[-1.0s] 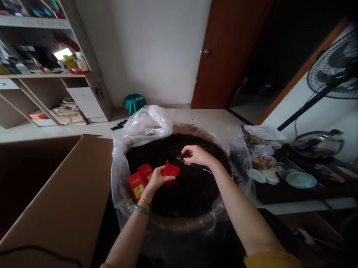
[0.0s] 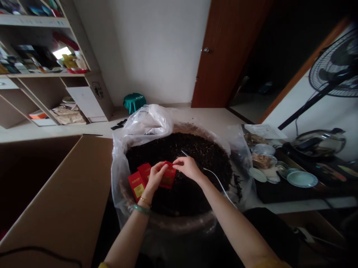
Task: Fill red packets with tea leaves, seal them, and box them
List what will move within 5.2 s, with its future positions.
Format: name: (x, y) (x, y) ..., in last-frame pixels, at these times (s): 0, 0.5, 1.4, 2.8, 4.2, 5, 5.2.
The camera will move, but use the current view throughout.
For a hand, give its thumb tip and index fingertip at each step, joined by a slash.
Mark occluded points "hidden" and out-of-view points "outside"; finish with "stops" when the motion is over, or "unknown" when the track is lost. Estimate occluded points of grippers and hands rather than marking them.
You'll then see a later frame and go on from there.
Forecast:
black handheld heat sealer with white cord: (191, 160) (191, 160) (191, 160) (191, 160) (187, 155) (173, 164) (174, 164)
left hand: (168, 165)/(168, 164) (167, 164)/(167, 160) (170, 167)/(168, 166) (172, 169)/(169, 169) (175, 171)/(173, 169) (176, 174)/(174, 170) (176, 174)/(174, 172)
right hand: (173, 166)/(171, 165) (169, 167)/(169, 167) (171, 166)/(171, 166) (169, 166)/(170, 163) (186, 161)/(185, 153) (178, 172)/(173, 163) (179, 170)/(175, 164)

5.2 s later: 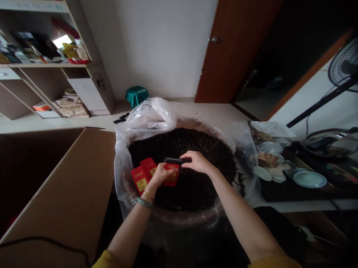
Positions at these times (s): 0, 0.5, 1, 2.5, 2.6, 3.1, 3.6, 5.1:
red tea packet with gold label: (171, 174) (171, 175) (168, 172) (161, 162) stops
red tea packet with gold label: hidden hidden hidden hidden (166, 172) (173, 165) (173, 169) (183, 167)
black handheld heat sealer with white cord: (178, 160) (177, 160) (188, 153) (193, 159) stops
left hand: (179, 169)/(177, 167) (179, 170)/(177, 168) (172, 161)/(170, 163) (165, 164)/(167, 162) (162, 162)/(164, 159) (170, 162)/(170, 159) (171, 162)/(173, 161) (181, 173)/(180, 160)
right hand: (182, 165)/(178, 160) (181, 165)/(177, 159) (191, 160)/(190, 152) unknown

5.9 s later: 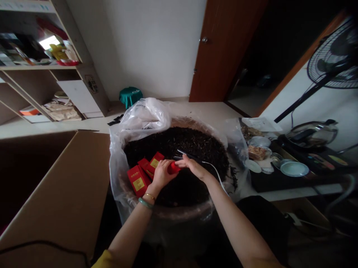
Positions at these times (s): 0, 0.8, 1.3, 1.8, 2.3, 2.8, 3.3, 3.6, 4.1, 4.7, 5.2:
red tea packet with gold label: (173, 167) (161, 159) (156, 158) (162, 159) (166, 162) (166, 163) (168, 164) (168, 163) (167, 165) (168, 164) (170, 165)
left hand: (176, 171)/(175, 163) (166, 162)/(161, 160) (162, 158)/(156, 155) (167, 162)/(160, 155) (171, 167)/(165, 156) (171, 167)/(166, 157) (172, 168)/(168, 159) (172, 167)/(167, 158) (171, 166)/(165, 158) (173, 169)/(168, 156) (175, 171)/(168, 157)

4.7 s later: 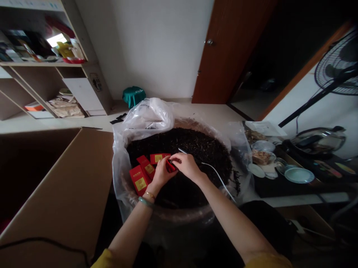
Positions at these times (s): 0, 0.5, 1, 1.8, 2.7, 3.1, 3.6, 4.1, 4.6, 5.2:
red tea packet with gold label: (171, 165) (172, 166) (175, 163) (171, 164) (173, 168) (173, 168) (174, 169) (175, 170) (174, 171) (172, 173)
left hand: (175, 170)/(170, 157) (177, 172)/(171, 158) (179, 173)/(174, 164) (174, 169)/(169, 155) (170, 165)/(173, 163) (169, 165)/(172, 165) (172, 166)/(173, 166) (169, 168)/(174, 167) (173, 165)/(172, 162) (178, 170)/(177, 167)
right hand: (173, 161)/(167, 160) (175, 163)/(172, 159) (179, 160)/(177, 159) (185, 193)/(178, 172) (176, 163)/(172, 155) (175, 161)/(172, 159) (178, 171)/(174, 163) (179, 160)/(172, 159) (178, 165)/(175, 164) (176, 159)/(174, 161)

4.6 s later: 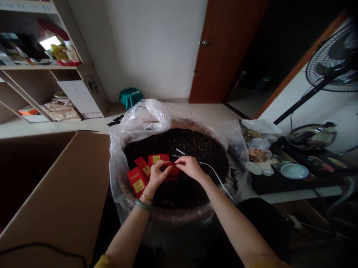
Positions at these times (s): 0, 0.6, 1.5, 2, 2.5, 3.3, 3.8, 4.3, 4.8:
red tea packet with gold label: (172, 171) (170, 174) (168, 175) (168, 175) (168, 176) (166, 174) (168, 153) (157, 160) (161, 161)
black handheld heat sealer with white cord: (183, 154) (183, 154) (175, 159) (173, 160) (173, 160) (186, 161) (192, 161) stops
left hand: (171, 166)/(169, 163) (176, 171)/(175, 167) (176, 169)/(174, 166) (175, 169)/(174, 166) (174, 168)/(174, 167) (167, 160)/(165, 167) (146, 159)/(147, 155) (141, 162)/(134, 159) (142, 163)/(132, 157)
right hand: (176, 165)/(173, 164) (173, 160)/(172, 161) (178, 167)/(175, 157) (175, 166)/(173, 159) (176, 165)/(174, 160) (176, 159)/(175, 155) (175, 146)/(174, 147) (163, 162)/(161, 153) (170, 162)/(165, 159)

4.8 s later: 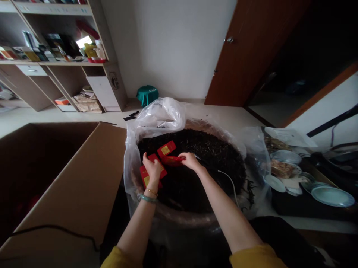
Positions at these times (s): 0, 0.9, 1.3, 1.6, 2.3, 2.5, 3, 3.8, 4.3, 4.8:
red tea packet with gold label: (157, 165) (197, 199) (208, 214) (202, 205) (192, 196) (192, 195) (197, 192) (177, 181) (168, 180) (170, 181)
left hand: (154, 159)/(145, 151) (166, 172)/(166, 162) (174, 177)/(176, 165) (174, 176)/(175, 175) (176, 176)/(176, 179) (177, 177)/(177, 179) (184, 190)/(183, 171) (172, 174)/(167, 166) (171, 174)/(166, 166) (173, 176)/(168, 166)
right hand: (181, 162)/(177, 159) (176, 170)/(167, 163) (181, 174)/(180, 178) (185, 176)/(184, 174) (183, 179)/(180, 178) (182, 185)/(179, 184) (183, 173)/(175, 178) (179, 183)/(181, 163) (184, 188)/(177, 181) (190, 181)/(184, 178)

